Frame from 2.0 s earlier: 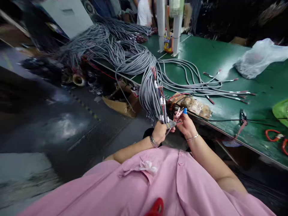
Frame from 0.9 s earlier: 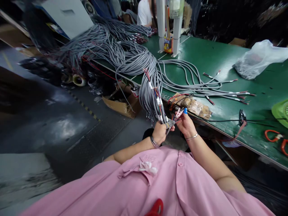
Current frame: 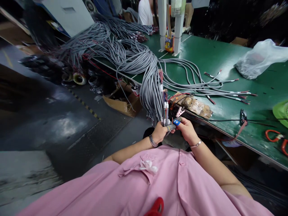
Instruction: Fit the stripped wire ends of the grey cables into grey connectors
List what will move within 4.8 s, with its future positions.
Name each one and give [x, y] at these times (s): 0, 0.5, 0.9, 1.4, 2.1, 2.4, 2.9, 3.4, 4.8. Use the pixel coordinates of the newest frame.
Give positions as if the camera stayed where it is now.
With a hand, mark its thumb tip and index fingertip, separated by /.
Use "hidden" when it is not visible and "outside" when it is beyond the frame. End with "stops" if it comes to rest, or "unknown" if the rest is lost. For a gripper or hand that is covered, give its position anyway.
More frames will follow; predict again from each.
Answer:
bundle of grey cables with stripped ends: [165, 113] [163, 112] [159, 113] [160, 113] [163, 110] [164, 109] [166, 110] [161, 111] [162, 111]
left hand: [176, 126]/[173, 127] [174, 124]/[172, 126] [172, 122]/[171, 123] [173, 123]/[172, 125] [175, 120]/[173, 122] stops
right hand: [175, 122]/[175, 124] [175, 122]/[175, 124] [176, 123]/[176, 124] [175, 121]/[175, 123] [186, 109]/[180, 113] [187, 111]/[180, 116] [186, 108]/[180, 112] [185, 110]/[181, 113] [184, 107]/[180, 112]

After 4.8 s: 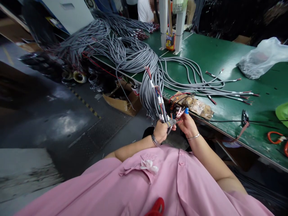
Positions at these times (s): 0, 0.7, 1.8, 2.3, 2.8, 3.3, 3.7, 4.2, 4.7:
bundle of grey cables with stripped ends: [162, 110] [159, 111] [163, 115] [161, 113] [164, 111] [167, 110] [169, 109] [164, 112] [162, 110]
left hand: [175, 120]/[173, 123] [173, 120]/[172, 122] [175, 128]/[173, 129] [174, 125]/[171, 127] [176, 122]/[174, 124] [178, 122]/[175, 125] [179, 122]/[175, 124] [176, 124]/[172, 127] [175, 120]/[172, 123]
right hand: [185, 107]/[180, 112] [185, 110]/[180, 112] [175, 124]/[174, 126] [174, 122]/[174, 125] [184, 111]/[180, 115] [186, 108]/[180, 112] [186, 108]/[181, 113] [189, 109]/[181, 112] [185, 110]/[183, 114]

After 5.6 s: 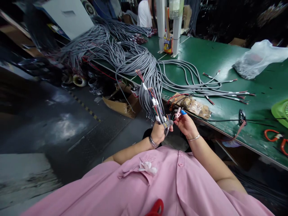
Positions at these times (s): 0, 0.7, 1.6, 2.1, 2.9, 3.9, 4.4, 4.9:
bundle of grey cables with stripped ends: [158, 112] [161, 111] [162, 115] [161, 110] [159, 113] [158, 114] [160, 115] [167, 120]
left hand: [172, 121]/[170, 124] [173, 119]/[173, 123] [172, 126]/[171, 129] [174, 120]/[172, 123] [172, 122]/[170, 125] [171, 124]/[171, 125] [170, 129]/[171, 128] [171, 140]/[173, 136]
right hand: [182, 111]/[179, 113] [183, 109]/[178, 111] [174, 126]/[173, 124] [184, 109]/[179, 112] [185, 109]/[179, 113] [189, 112]/[180, 115] [175, 124]/[172, 124] [171, 131]/[171, 130]

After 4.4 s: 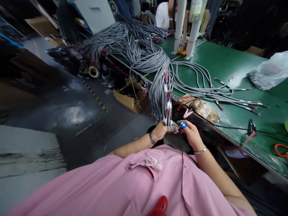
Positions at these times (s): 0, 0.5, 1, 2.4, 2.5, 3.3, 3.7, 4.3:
bundle of grey cables with stripped ends: [168, 113] [176, 119] [150, 115] [170, 116] [173, 117] [166, 114] [170, 116] [175, 116]
left hand: [177, 128]/[178, 127] [177, 138]/[179, 135] [161, 121]/[162, 122] [178, 131]/[175, 132] [179, 132]/[175, 132] [177, 125]/[174, 126] [179, 128]/[175, 129] [180, 132]/[175, 132]
right hand: [182, 124]/[179, 123] [178, 130]/[178, 129] [183, 138]/[183, 137] [182, 127]/[179, 125] [179, 129]/[179, 126] [182, 126]/[181, 128] [180, 125]/[179, 123] [178, 126]/[178, 126]

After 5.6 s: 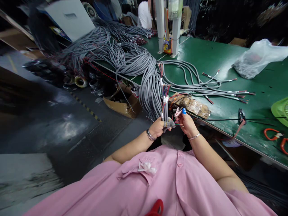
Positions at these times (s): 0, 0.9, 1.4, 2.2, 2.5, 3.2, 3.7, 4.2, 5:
bundle of grey cables with stripped ends: [165, 110] [165, 111] [163, 111] [160, 113] [162, 111] [163, 112] [161, 113] [165, 111] [160, 112]

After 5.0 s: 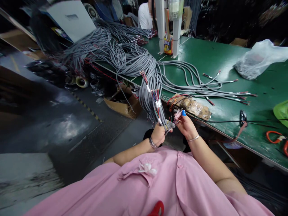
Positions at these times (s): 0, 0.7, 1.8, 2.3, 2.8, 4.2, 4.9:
left hand: [172, 124]/[172, 125] [171, 125]/[170, 126] [171, 123]/[171, 125] [173, 123]/[172, 124] [173, 129]/[171, 130] stops
right hand: [183, 111]/[178, 113] [183, 111]/[178, 114] [183, 111]/[178, 114] [183, 109]/[179, 112] [176, 125]/[174, 125] stops

